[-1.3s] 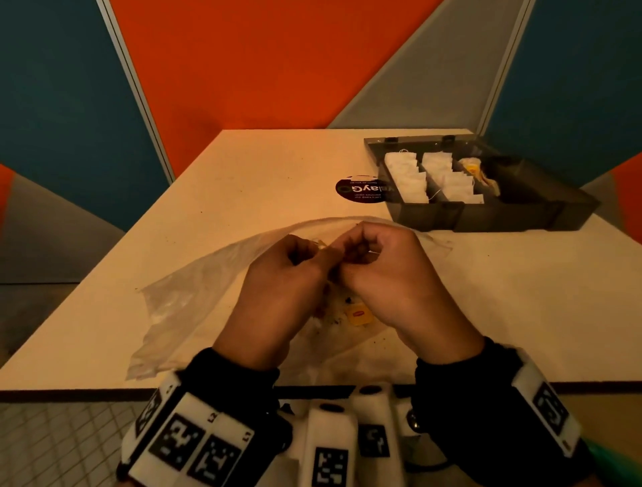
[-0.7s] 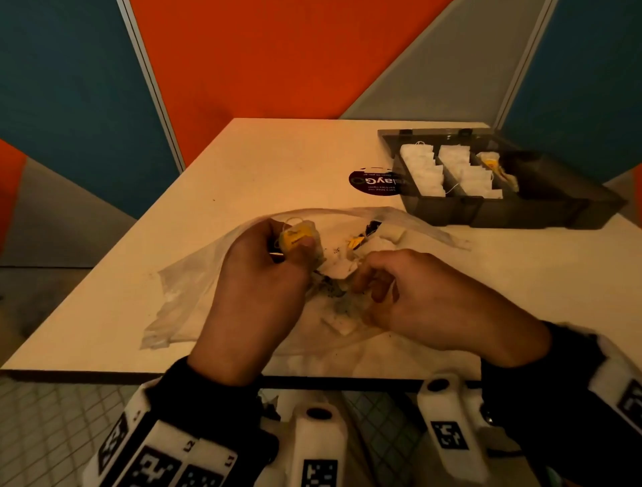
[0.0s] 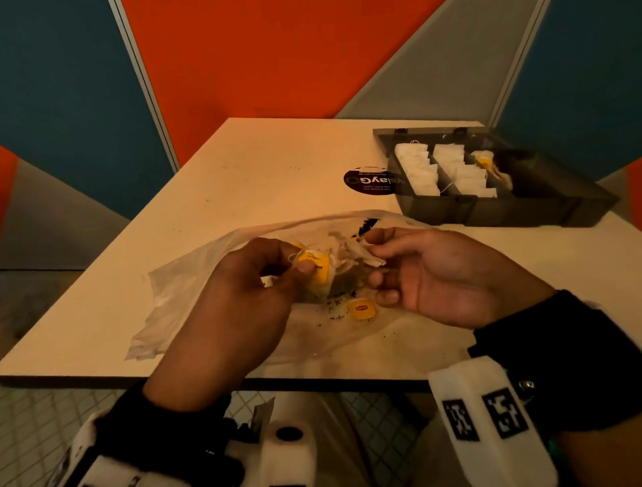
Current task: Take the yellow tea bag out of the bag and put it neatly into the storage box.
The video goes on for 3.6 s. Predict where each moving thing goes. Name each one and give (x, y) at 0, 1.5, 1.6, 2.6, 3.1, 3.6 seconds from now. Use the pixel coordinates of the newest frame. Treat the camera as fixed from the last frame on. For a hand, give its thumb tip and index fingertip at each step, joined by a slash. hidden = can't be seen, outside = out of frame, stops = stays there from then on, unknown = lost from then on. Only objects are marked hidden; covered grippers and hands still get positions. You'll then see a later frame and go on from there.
clear plastic zip bag: (281, 286) (281, 286) (281, 286) (304, 264) stops
yellow-tagged tea bag: (315, 271) (308, 261) (308, 262) (329, 269) (325, 270) (309, 254)
left hand: (313, 258)/(321, 262) (306, 249)/(312, 254) (306, 248)/(313, 253) (331, 268)/(310, 224) (322, 268)/(296, 214) (307, 256)/(287, 213)
right hand: (370, 252)/(356, 238) (364, 237)/(373, 254) (366, 239)/(362, 254) (321, 247)/(293, 231) (347, 255)/(297, 235) (355, 257)/(345, 260)

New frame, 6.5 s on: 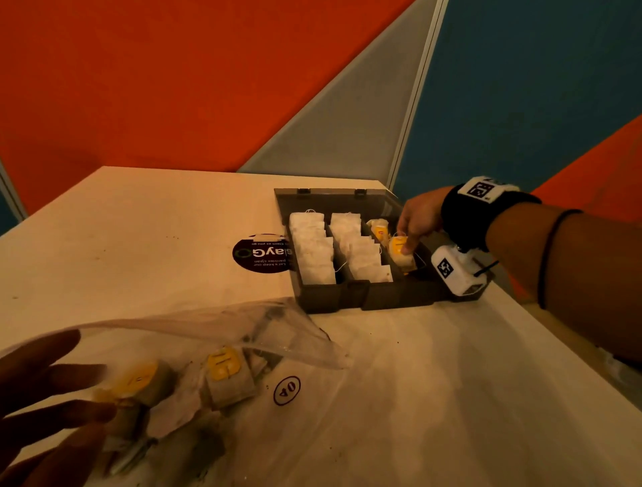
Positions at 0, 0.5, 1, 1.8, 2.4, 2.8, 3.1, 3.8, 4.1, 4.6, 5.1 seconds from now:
yellow-tagged tea bag: (229, 375) (229, 375) (229, 375) (229, 375) (229, 375) (229, 375) (226, 371) (221, 365) (211, 364) (158, 400) (171, 386)
yellow-tagged tea bag: hidden hidden hidden hidden (176, 441) (171, 425) (180, 422) (130, 390) (124, 382) (142, 365) (150, 377)

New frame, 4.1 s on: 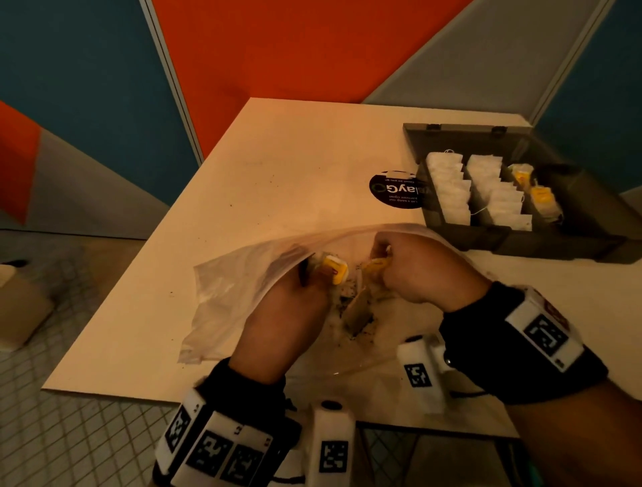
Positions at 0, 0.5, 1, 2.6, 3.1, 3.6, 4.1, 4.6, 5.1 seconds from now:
yellow-tagged tea bag: (374, 271) (365, 284) (367, 278) (568, 215) (548, 211) stops
yellow-tagged tea bag: (333, 270) (348, 261) (354, 270) hidden hidden hidden hidden hidden hidden
left hand: (332, 261)/(337, 275) (350, 251)/(351, 270) (351, 260)/(365, 281) unknown
right hand: (368, 268)/(372, 266) (368, 279)/(360, 266) (357, 276)/(355, 255) (563, 214)/(563, 209) (548, 212)/(541, 207) (558, 161)/(555, 151) (377, 328)/(336, 294) (351, 293)/(370, 298) (377, 267)/(378, 260)

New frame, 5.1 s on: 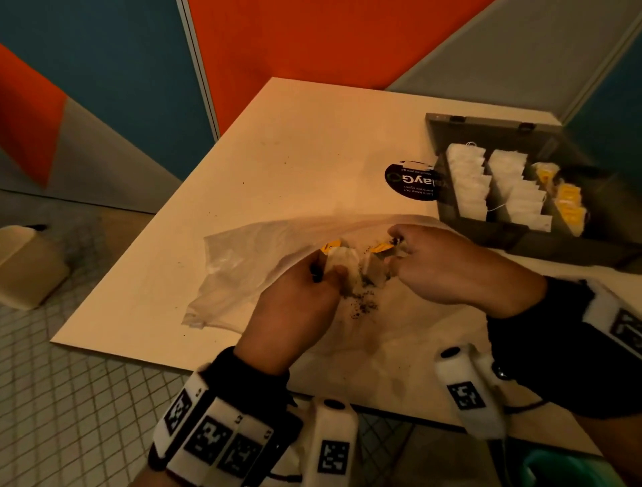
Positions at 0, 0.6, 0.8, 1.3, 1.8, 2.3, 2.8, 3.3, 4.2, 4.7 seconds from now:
yellow-tagged tea bag: (333, 248) hidden hidden hidden hidden hidden hidden hidden hidden (316, 245)
yellow-tagged tea bag: (379, 258) hidden hidden hidden hidden hidden hidden hidden (357, 270) (359, 274)
left hand: (346, 264)/(343, 284) (323, 245)/(334, 250) (322, 242)/(335, 252) (337, 246)/(352, 245) (351, 246)/(344, 268) (343, 247)/(361, 247) (354, 250)/(366, 262) (353, 247)/(361, 260) (346, 246)/(360, 257) (357, 263)/(362, 275)
right hand: (385, 255)/(387, 249) (381, 261)/(353, 242) (384, 246)/(367, 230) (374, 259)/(384, 264) (377, 260)/(369, 252) (373, 273)/(368, 256) (363, 248)/(359, 248) (366, 250)/(361, 245) (364, 259)/(370, 261) (358, 248)/(361, 251)

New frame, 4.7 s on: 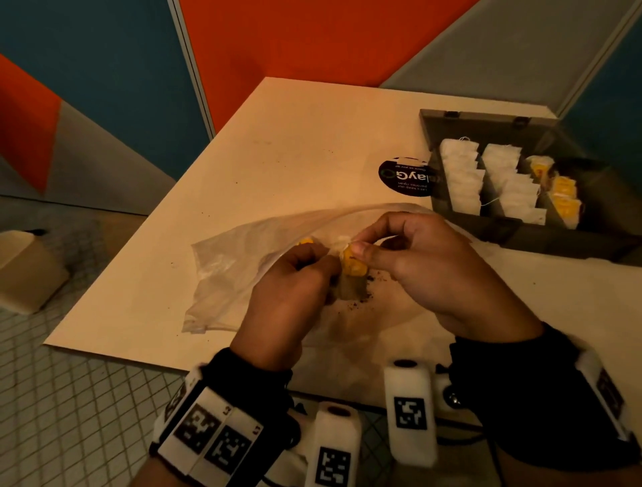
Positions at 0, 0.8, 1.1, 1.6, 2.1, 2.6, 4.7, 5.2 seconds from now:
yellow-tagged tea bag: (308, 243) (315, 238) (314, 237) (320, 241) (335, 246) (342, 253) hidden hidden
yellow-tagged tea bag: (352, 271) (338, 251) (334, 246) (358, 244) (354, 249) (357, 252) (580, 212) (576, 219)
left hand: (347, 260)/(353, 271) (312, 228)/(322, 223) (311, 228)/(317, 218) (319, 230)/(327, 234) (336, 239)/(352, 243) (339, 238)/(349, 237) unknown
right hand: (348, 244)/(351, 247) (341, 236)/(350, 245) (325, 248)/(342, 253) (373, 242)/(376, 248) (361, 242)/(363, 247) (361, 240)/(362, 247) (573, 208)/(576, 206) (579, 228)/(569, 218)

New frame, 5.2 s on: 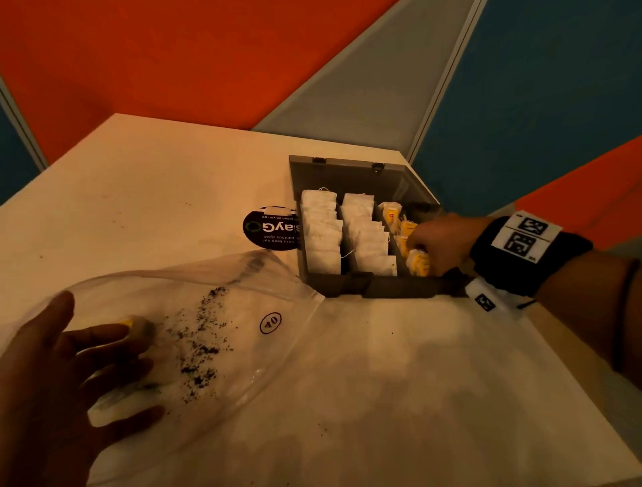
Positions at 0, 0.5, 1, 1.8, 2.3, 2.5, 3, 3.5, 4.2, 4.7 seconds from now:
clear plastic zip bag: (176, 341) (176, 341) (176, 341) (123, 376) (74, 419) (34, 482) stops
yellow-tagged tea bag: hidden hidden hidden (74, 407) (140, 338) (188, 328) (183, 342) (160, 341) (154, 352) (167, 365)
right hand: (422, 270)/(416, 260) (390, 244)/(385, 214) (129, 439)/(112, 381) (85, 443)/(41, 366) (128, 366)/(135, 348) (162, 360)/(153, 353) (190, 366)/(181, 362) (186, 370)/(181, 334) (209, 387)/(183, 337) (175, 343)/(174, 302)

